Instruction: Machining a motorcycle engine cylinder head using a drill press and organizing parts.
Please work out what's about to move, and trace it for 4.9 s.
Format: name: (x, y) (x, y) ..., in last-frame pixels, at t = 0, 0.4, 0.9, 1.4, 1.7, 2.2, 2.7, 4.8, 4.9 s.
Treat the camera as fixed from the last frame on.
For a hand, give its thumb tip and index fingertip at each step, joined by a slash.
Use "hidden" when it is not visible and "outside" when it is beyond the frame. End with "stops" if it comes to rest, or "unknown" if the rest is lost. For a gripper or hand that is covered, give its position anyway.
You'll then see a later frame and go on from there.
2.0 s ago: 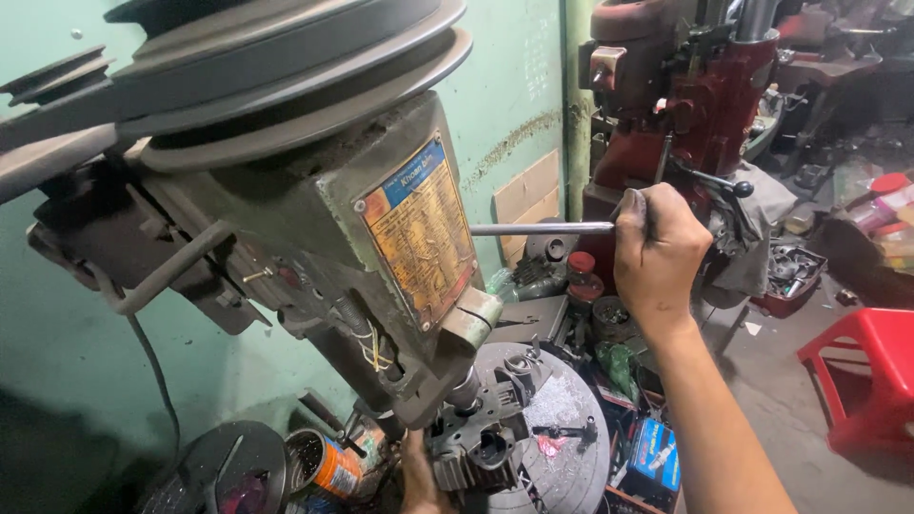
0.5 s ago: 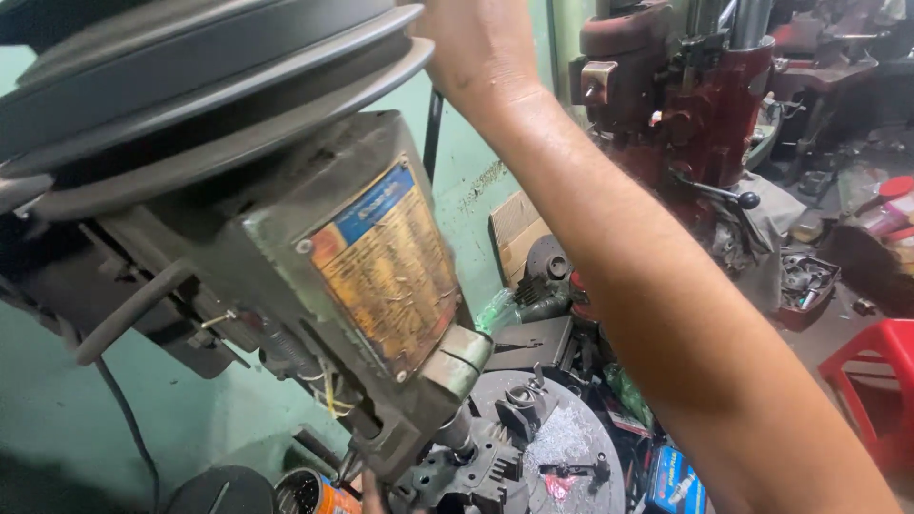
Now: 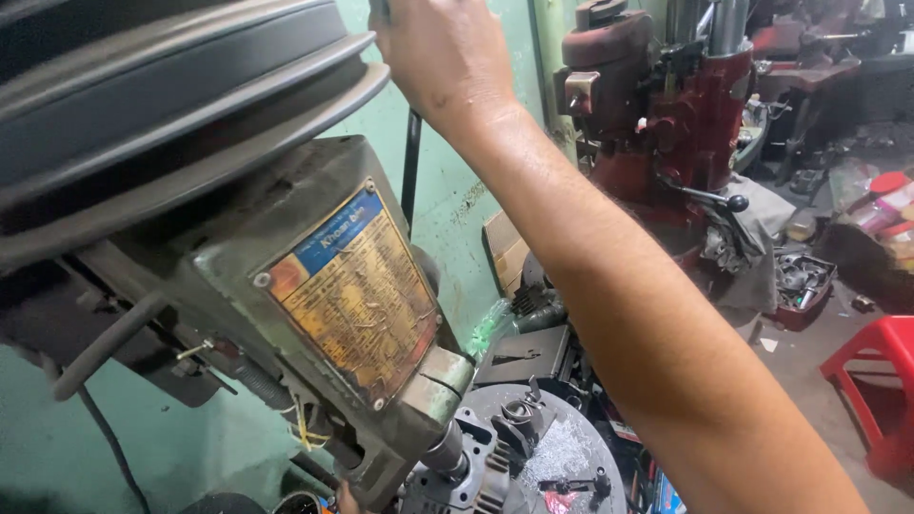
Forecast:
finned motorcycle cylinder head: hidden hidden (474, 457) (493, 465) (497, 473) (492, 475) (496, 469) hidden hidden
drill press feed lever: (413, 150) (407, 156) (411, 154) (483, 201) (524, 267) (523, 267) (519, 273) hidden hidden
right hand: (381, 19)/(390, 10) (388, 22)/(403, 28) (401, 20)/(424, 27) (541, 78)/(541, 69) (611, 225)/(603, 233) (613, 239)/(602, 242) (613, 248)/(602, 248) (353, 17)/(374, 29) (345, 16)/(370, 13)

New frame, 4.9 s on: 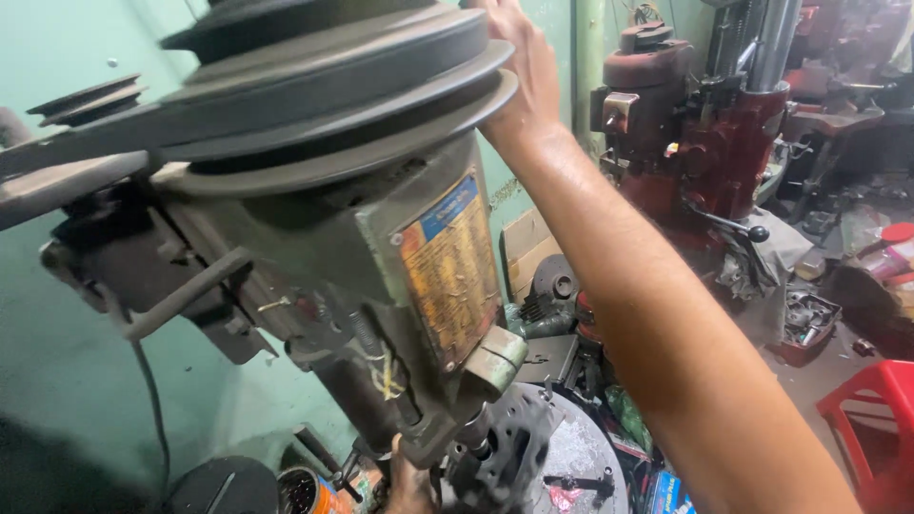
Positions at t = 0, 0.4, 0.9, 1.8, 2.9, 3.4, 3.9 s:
finned motorcycle cylinder head: hidden (494, 476) (494, 476) (494, 463) (555, 468) outside outside
right hand: (438, 24)/(461, 24) (467, 78)/(470, 57) (536, 203)/(529, 204) (512, 445)/(527, 420) (590, 472)/(582, 499) outside/(667, 506) outside

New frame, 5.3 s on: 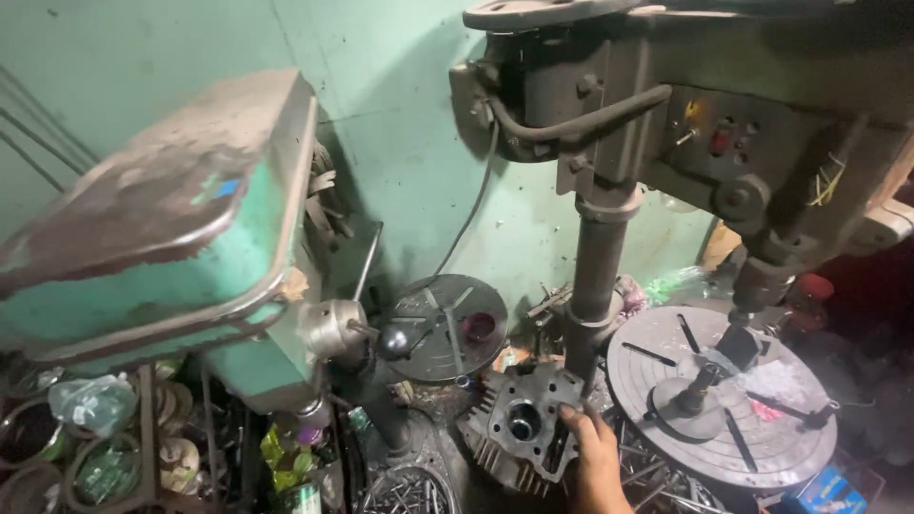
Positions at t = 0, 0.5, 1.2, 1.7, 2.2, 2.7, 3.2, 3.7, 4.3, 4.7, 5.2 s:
finned motorcycle cylinder head: (523, 425) (475, 464) (461, 473) (407, 474) (397, 465) (413, 491) (402, 493) (388, 470) outside outside (378, 495)
right hand: (571, 418)/(562, 406) (504, 467)/(523, 418) (494, 466)/(507, 421) (424, 486)/(445, 436) (396, 496)/(429, 425) (449, 453)/(443, 459) (413, 485)/(434, 457) (388, 508)/(418, 435) (402, 495)/outside outside/(385, 481) outside/(417, 458)

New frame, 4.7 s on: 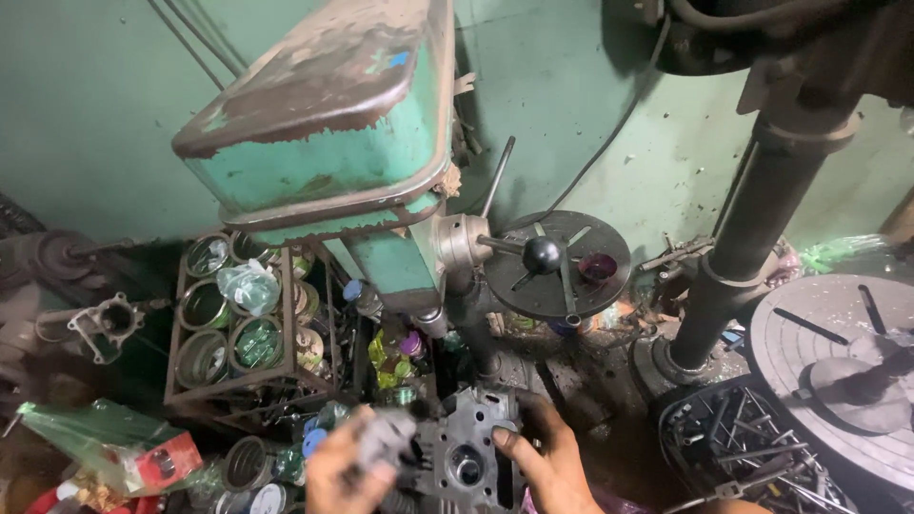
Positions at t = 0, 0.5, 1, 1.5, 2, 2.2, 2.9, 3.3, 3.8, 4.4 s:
finned motorcycle cylinder head: (468, 453) (500, 412) (501, 399) (469, 454) (474, 448) (473, 445) (475, 441) (467, 450) (488, 451) (481, 434)
gray striped rag: (386, 445) (470, 461) (449, 462) (368, 440) (421, 466) (423, 466) (402, 468) (368, 458) (392, 477) (481, 499)
left hand: (394, 471)/(400, 437) (471, 489)/(472, 460) (427, 437)/(446, 425) (370, 439)/(364, 439) (414, 482)/(420, 470) (418, 483)/(426, 476) (397, 460)/(411, 443) (356, 415)/(376, 429) (400, 451)/(404, 433) (465, 440)/(440, 404)
right hand: (503, 441)/(506, 401) (506, 435)/(541, 387) (502, 430)/(542, 375) (525, 416)/(497, 423) (500, 430)/(502, 425) (493, 434)/(512, 422) (484, 433)/(518, 395) (509, 416)/(496, 423) (528, 419)/(504, 427) (583, 450)/(556, 426)

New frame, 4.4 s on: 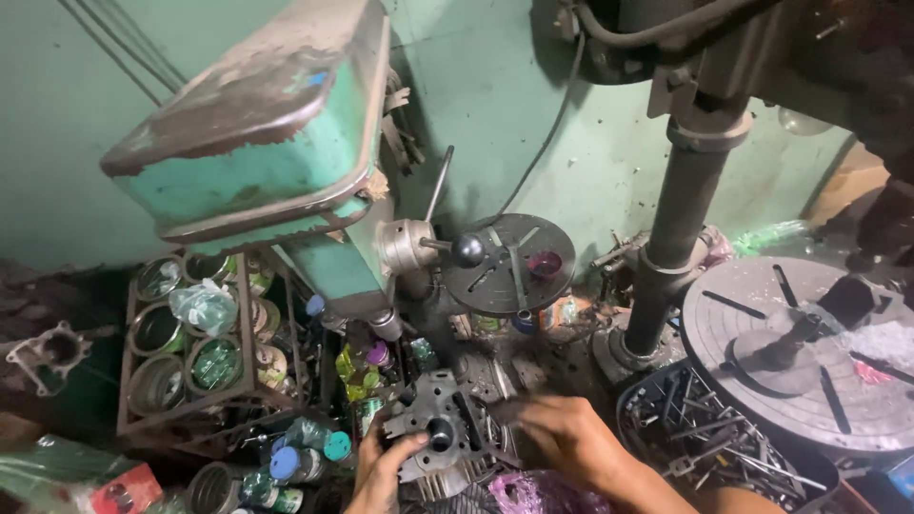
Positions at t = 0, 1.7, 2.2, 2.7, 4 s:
thin metal engine valve: (493, 407) (431, 383) hidden hidden hidden
right hand: (525, 433)/(499, 412) (436, 395)/(432, 388) (412, 395)/(412, 384) (423, 380)/(423, 364) (408, 354)/(418, 341)

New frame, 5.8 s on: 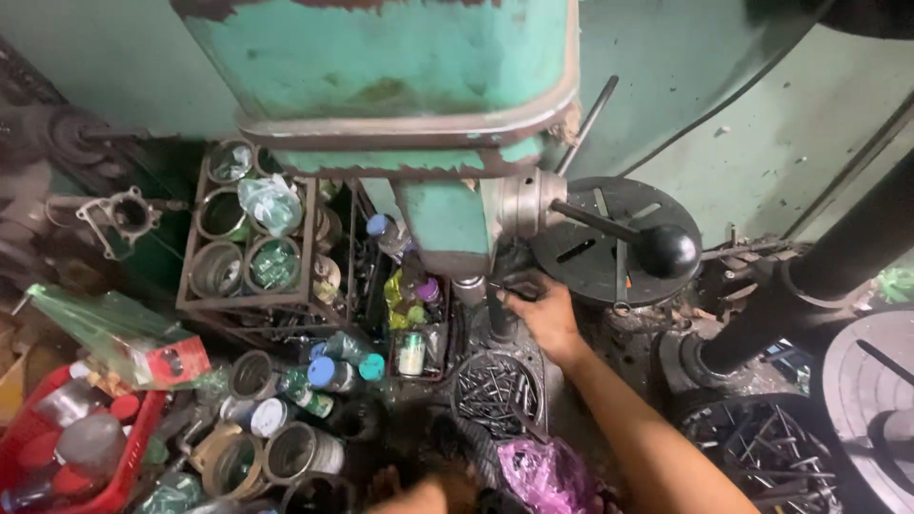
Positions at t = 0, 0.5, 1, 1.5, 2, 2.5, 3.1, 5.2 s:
finned motorcycle cylinder head: hidden hidden (471, 473) (418, 417) (417, 421) (418, 419) (414, 418) hidden
thin metal engine valve: (503, 288) (489, 301) (497, 346) (456, 408) (432, 420) (431, 417) hidden hidden
right hand: (500, 301)/(504, 284) (502, 311)/(506, 295) (505, 356)/(499, 332) (472, 445)/(459, 410) (451, 446)/(423, 408) (447, 438)/(428, 409) (438, 443)/(431, 434) unknown

